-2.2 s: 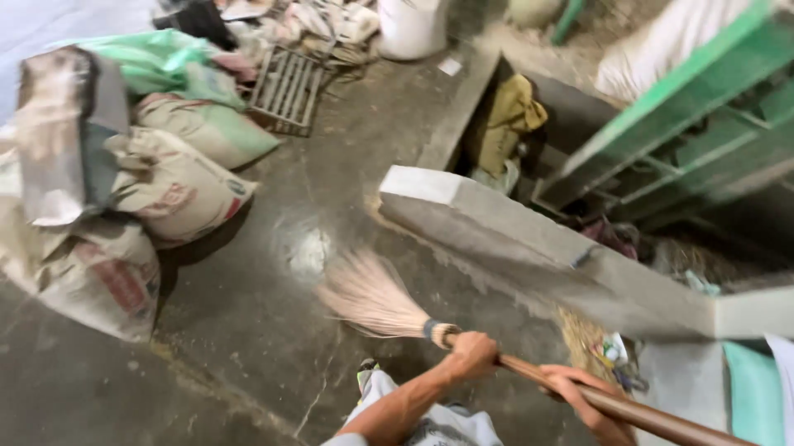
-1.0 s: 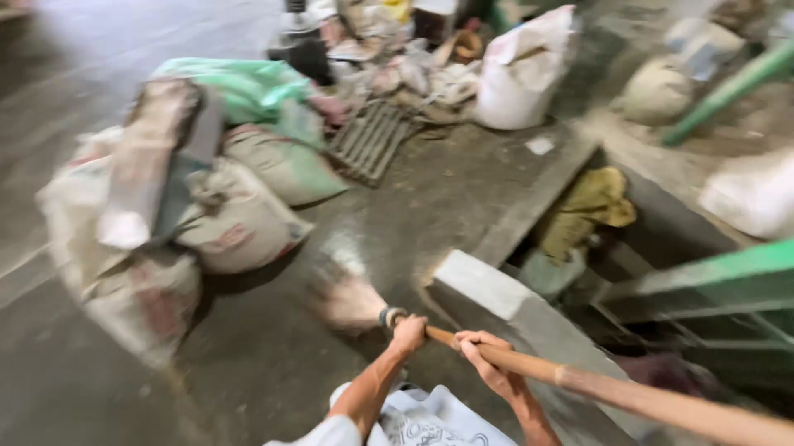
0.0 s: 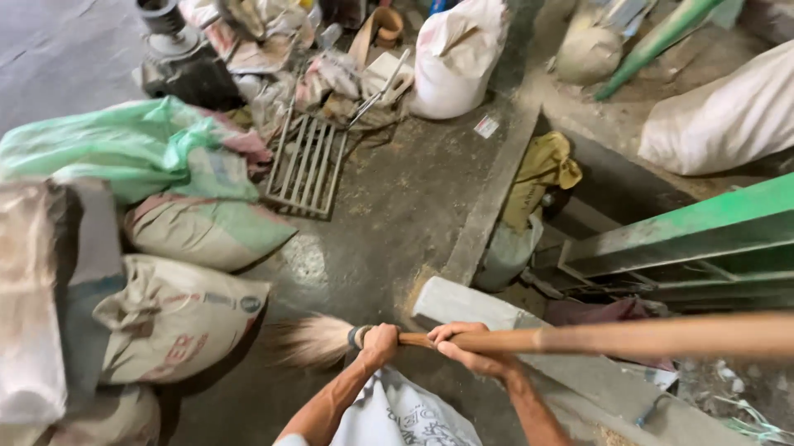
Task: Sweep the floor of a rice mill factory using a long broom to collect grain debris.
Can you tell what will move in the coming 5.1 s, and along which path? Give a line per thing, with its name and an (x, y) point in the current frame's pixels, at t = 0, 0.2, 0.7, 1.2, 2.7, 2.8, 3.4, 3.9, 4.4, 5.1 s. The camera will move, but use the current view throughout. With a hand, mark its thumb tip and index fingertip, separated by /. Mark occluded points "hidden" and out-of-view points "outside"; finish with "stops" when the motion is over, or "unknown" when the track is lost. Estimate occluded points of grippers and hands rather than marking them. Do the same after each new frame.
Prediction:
long straw broom with wooden handle: (417, 338) (428, 300) (507, 310) (510, 319) (461, 260) (469, 249) (511, 195) (460, 193) (489, 219) (409, 338)
left hand: (401, 342)/(400, 339) (416, 302)/(417, 299) (480, 302)/(477, 296) (486, 334)/(474, 327) (437, 278)/(432, 276) (447, 262)/(442, 261) (484, 209)/(482, 206) (441, 214)/(439, 213) (466, 228)/(462, 223) (384, 294)/(395, 318)
right hand: (443, 346)/(440, 344) (444, 315)/(444, 315) (548, 340)/(545, 338) (566, 325)/(558, 324) (500, 255)/(496, 256) (503, 235)/(498, 236) (541, 170)/(538, 170) (487, 169)/(482, 172) (518, 215)/(512, 215) (421, 443)/(417, 435)

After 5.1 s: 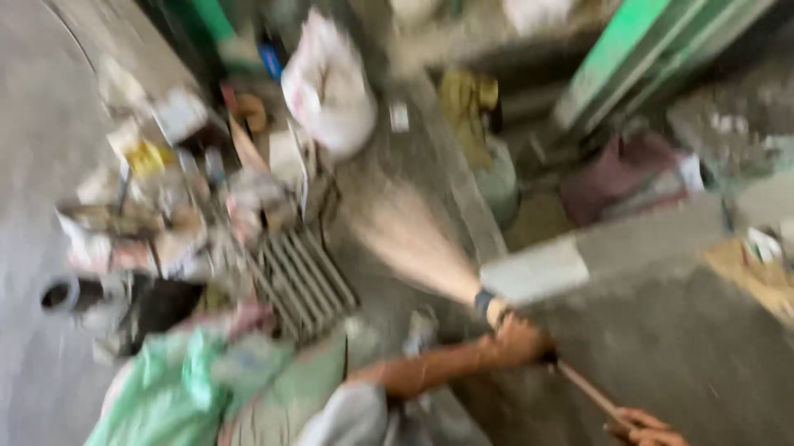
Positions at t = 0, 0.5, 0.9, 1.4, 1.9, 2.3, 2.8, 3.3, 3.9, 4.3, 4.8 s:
long straw broom with wooden handle: (558, 363) outside outside (443, 393) (462, 336) (491, 345) (506, 265) (586, 305) (520, 218) (532, 120) (528, 79)
left hand: (521, 359)/(547, 369) outside outside (435, 386)/(446, 379) (459, 324)/(470, 319) (485, 336)/(491, 335) (484, 262)/(493, 247) (568, 307)/(568, 303) (501, 219)/(499, 216) (513, 139)/(515, 132) (516, 113)/(511, 112)

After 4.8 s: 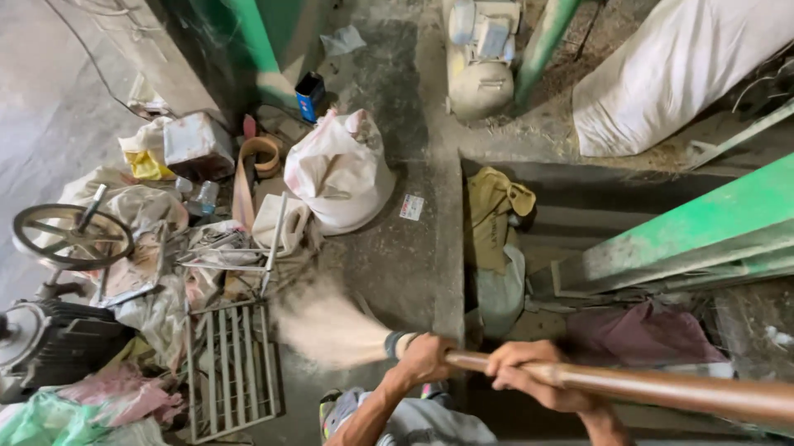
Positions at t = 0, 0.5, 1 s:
long straw broom with wooden handle: (469, 361) (432, 382) (491, 336)
left hand: (456, 369)/(453, 359) (431, 392)/(422, 384) (481, 339)/(478, 328)
right hand: (504, 370)/(499, 374) (453, 371)/(450, 374) (511, 348)/(507, 349)

